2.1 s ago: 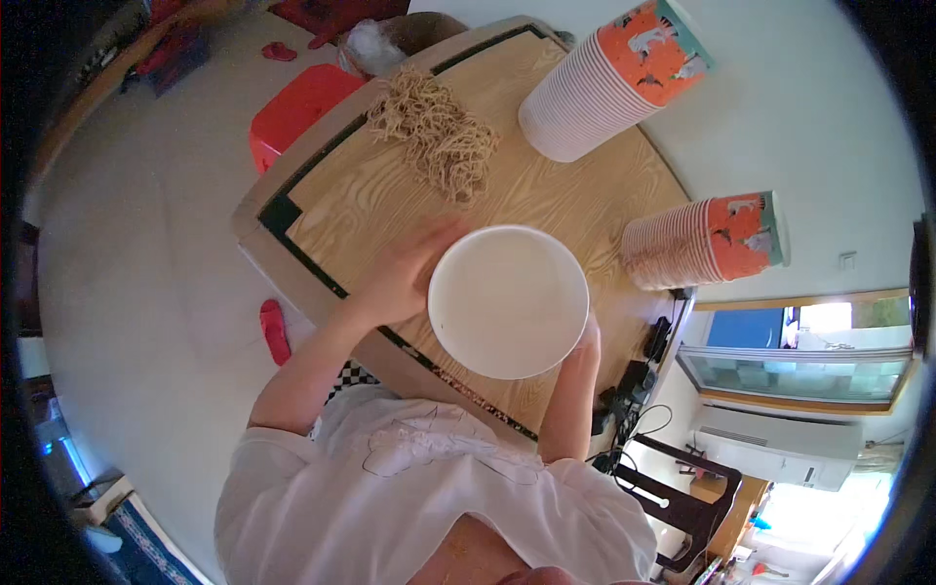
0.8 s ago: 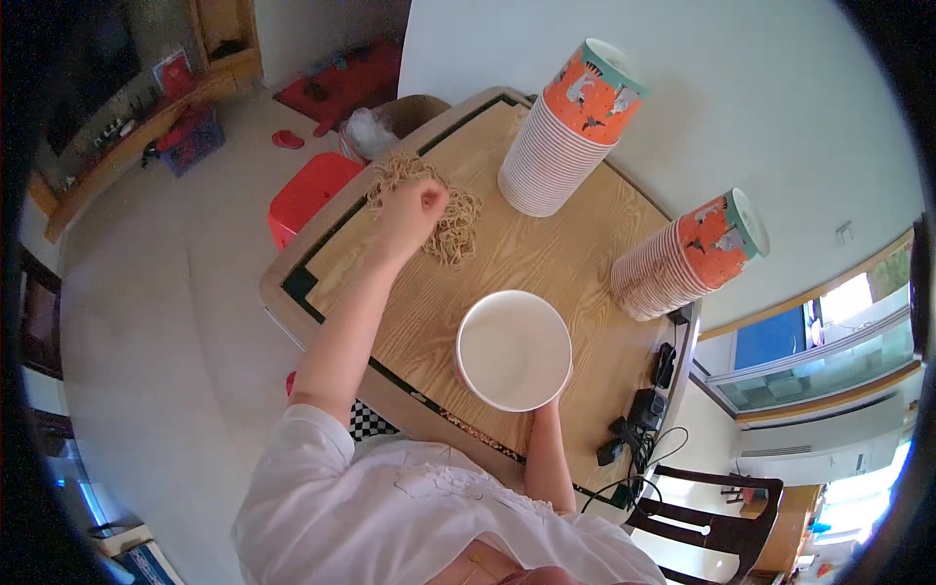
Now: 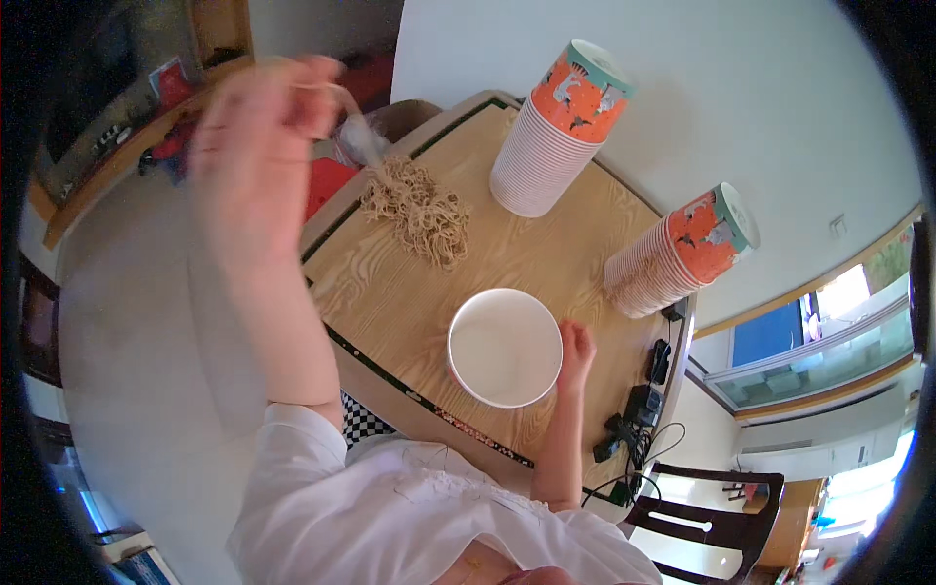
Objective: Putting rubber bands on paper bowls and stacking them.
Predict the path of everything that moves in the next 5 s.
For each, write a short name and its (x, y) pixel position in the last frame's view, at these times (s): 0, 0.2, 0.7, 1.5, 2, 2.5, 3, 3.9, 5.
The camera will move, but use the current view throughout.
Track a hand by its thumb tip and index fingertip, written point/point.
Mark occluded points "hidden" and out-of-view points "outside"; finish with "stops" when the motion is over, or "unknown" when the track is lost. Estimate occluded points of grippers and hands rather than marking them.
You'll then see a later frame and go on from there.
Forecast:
orange paper bowl with white interior: (505, 348) (505, 348) (484, 418) (486, 418) (486, 418) (486, 418) (486, 418) (479, 415) (473, 412)
tan string-like band: (355, 117) (318, 213) (465, 340) (504, 368) (518, 368) (522, 359) (521, 357) (509, 338) (507, 343)
left hand: (249, 96)/(287, 70) (280, 146)/(305, 126) (457, 346)/(467, 338) (494, 380)/(489, 365) (510, 373)/(510, 362) (508, 365)/(507, 360) (510, 364)/(510, 359) (494, 357)/(491, 350) (496, 356)/(492, 352)
right hand: (563, 328)/(560, 322) (559, 288)/(558, 280) (535, 397)/(534, 394) (523, 377)/(533, 355) (527, 371)/(528, 364) (527, 361)/(531, 356) (538, 357)/(530, 363) (529, 378)/(528, 349) (515, 346)/(506, 348)

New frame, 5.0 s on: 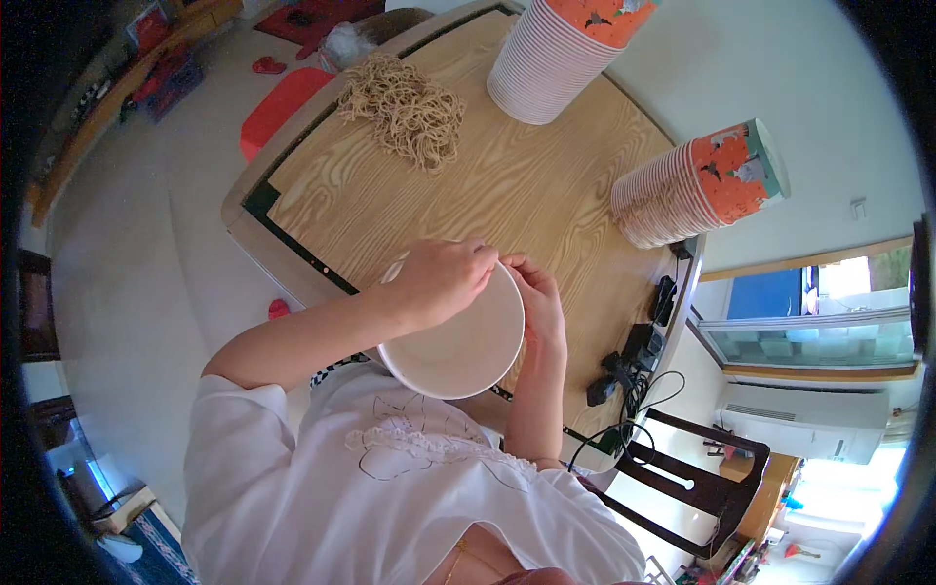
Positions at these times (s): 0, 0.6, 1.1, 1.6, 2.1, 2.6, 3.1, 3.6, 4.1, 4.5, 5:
orange paper bowl with white interior: (456, 339) (462, 333) (454, 338) (472, 365) (476, 371) stops
tan string-like band: (499, 260) (516, 255) (512, 271) (494, 282) (492, 278) (490, 290) (475, 287) (492, 290) (496, 287) (491, 291) (498, 286)
left hand: (485, 274)/(480, 270) (486, 268)/(485, 247) (507, 272)/(502, 276) (494, 278)/(497, 281) (486, 286)/(488, 287) (485, 286)/(486, 289) (463, 283)/(456, 275) (478, 291)/(474, 285) (485, 292)/(488, 286) (486, 283)/(489, 285) (488, 268)/(501, 279)
right hand: (508, 264)/(497, 266) (530, 251)/(522, 252) (520, 251)/(515, 257) (503, 267)/(495, 268) (515, 265)/(510, 259) (504, 272)/(502, 278) (494, 269)/(493, 275) (498, 264)/(495, 270) (501, 265)/(499, 270) (507, 282)/(505, 287) (515, 279)/(515, 279)

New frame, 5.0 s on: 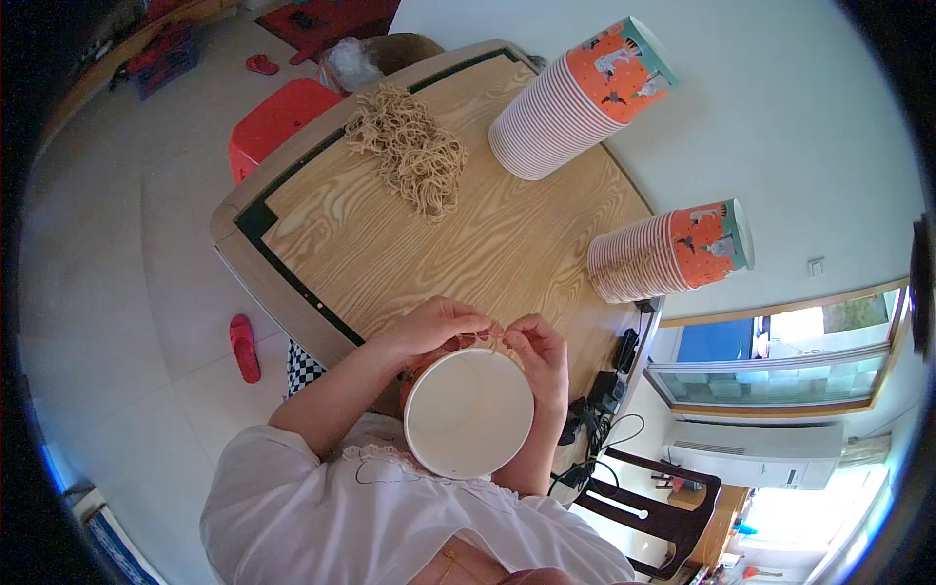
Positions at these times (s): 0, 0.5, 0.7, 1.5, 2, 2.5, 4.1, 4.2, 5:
tan string-like band: (493, 339) (492, 339) (493, 337) (488, 335) (475, 338) (468, 335) (480, 343) (480, 343) (479, 332)
left hand: (487, 324)/(496, 333) (489, 335)/(492, 332) (487, 333)/(492, 331) (483, 329)/(485, 328) (473, 328)/(473, 326) (456, 323)/(457, 322) (473, 342)/(478, 337) (473, 342)/(477, 337) (462, 328)/(469, 321)
right hand: (508, 334)/(508, 334) (499, 327)/(504, 325) (497, 327)/(503, 321) (499, 327)/(498, 324) (504, 339)/(482, 343) (506, 337)/(485, 344) (479, 345)/(483, 342) (479, 345)/(483, 343) (479, 334)/(484, 326)

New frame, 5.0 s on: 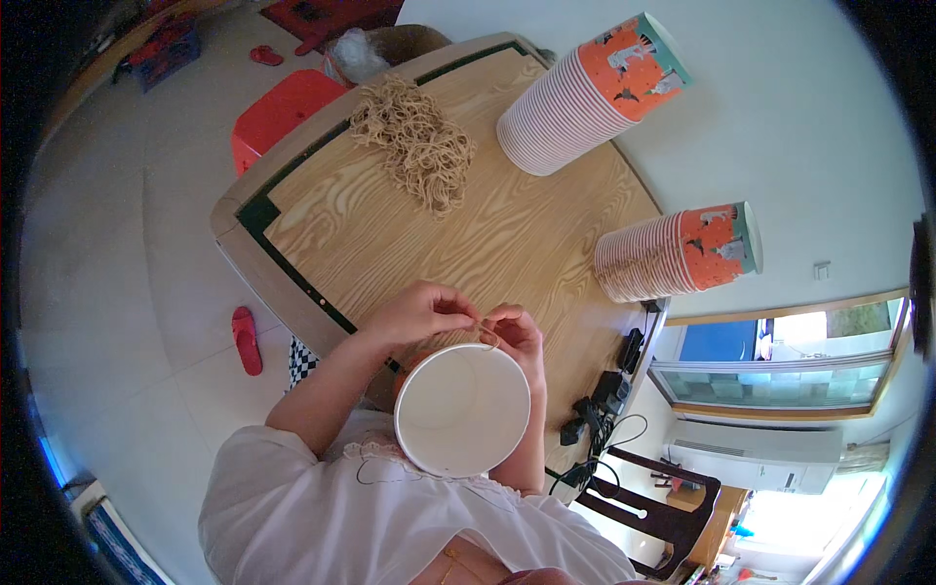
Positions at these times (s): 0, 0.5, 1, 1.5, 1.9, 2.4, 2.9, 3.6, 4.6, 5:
left hand: (467, 327)/(474, 319) (476, 321)/(481, 317) (474, 326)/(476, 323) (473, 320)/(475, 322) (464, 321)/(467, 319) (473, 316)/(475, 312) (477, 304)/(477, 298) (478, 288)/(480, 283) (453, 297)/(452, 293) (452, 295)/(451, 292)
right hand: (484, 333)/(490, 325) (488, 325)/(493, 323) (488, 327)/(493, 326) (493, 326)/(498, 324) (493, 326)/(498, 323) (484, 318)/(487, 310) (505, 309)/(483, 306) (488, 293)/(476, 298) (484, 337)/(475, 342) (508, 327)/(488, 324)

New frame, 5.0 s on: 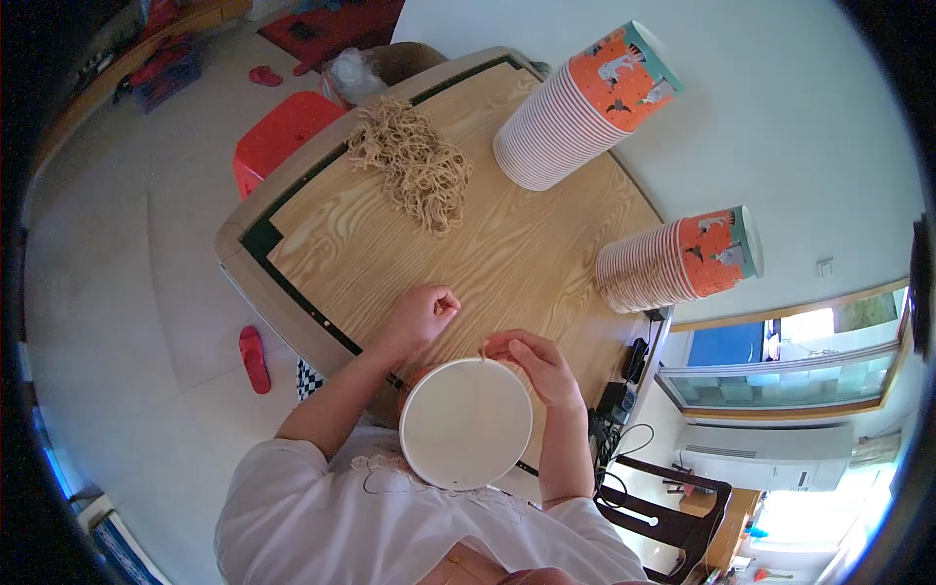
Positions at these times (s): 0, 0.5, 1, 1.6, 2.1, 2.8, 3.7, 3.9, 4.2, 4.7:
orange paper bowl with white interior: (467, 423) (467, 423) (467, 429) (510, 325) (460, 367) (446, 349) (463, 363) stops
tan string-like band: (481, 350) (477, 352) (489, 367) (450, 285) (428, 358) (370, 442) (500, 357) (509, 349) (512, 337) (496, 300)
left hand: (454, 313)/(453, 310) (451, 309)/(450, 308) (448, 310)/(447, 309) (406, 290)/(424, 280) (423, 347)/(458, 312) (391, 366)/(384, 355) (492, 360)/(489, 351) (503, 354)/(502, 344) (504, 341)/(501, 335) (484, 314)/(479, 312)
right hand: (509, 343)/(489, 341) (498, 334)/(474, 341) (505, 362)/(486, 365) (565, 348)/(570, 330) (511, 424)/(506, 408) (508, 333)/(512, 325) (516, 359)/(524, 348) (522, 355)/(526, 348) (527, 340)/(533, 335) (521, 314)/(521, 301)

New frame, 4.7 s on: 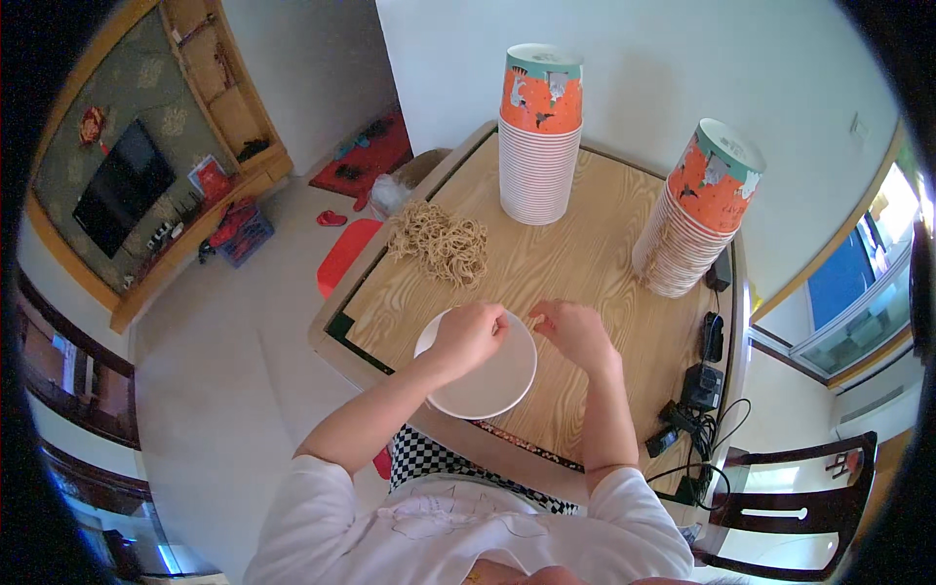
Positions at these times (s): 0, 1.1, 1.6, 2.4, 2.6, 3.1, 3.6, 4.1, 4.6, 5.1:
orange paper bowl with white interior: (480, 369) (477, 368) (477, 367) (477, 365) (477, 367) (477, 362) (477, 361) (475, 362) (473, 355) (499, 391)
left hand: (500, 330)/(497, 330) (506, 333)/(503, 330) (508, 331)/(504, 328) (509, 328)/(501, 324) (508, 328)/(500, 323) (505, 326)/(500, 322) (503, 324)/(497, 319) (504, 323)/(498, 318) (498, 314)/(496, 302) (499, 336)/(489, 332)
right hand: (541, 323)/(540, 312) (533, 329)/(528, 316) (530, 327)/(527, 319) (525, 327)/(519, 319) (524, 325)/(519, 319) (520, 319)/(517, 313) (526, 325)/(516, 312) (516, 321)/(511, 311) (519, 315)/(518, 312) (528, 312)/(528, 311)

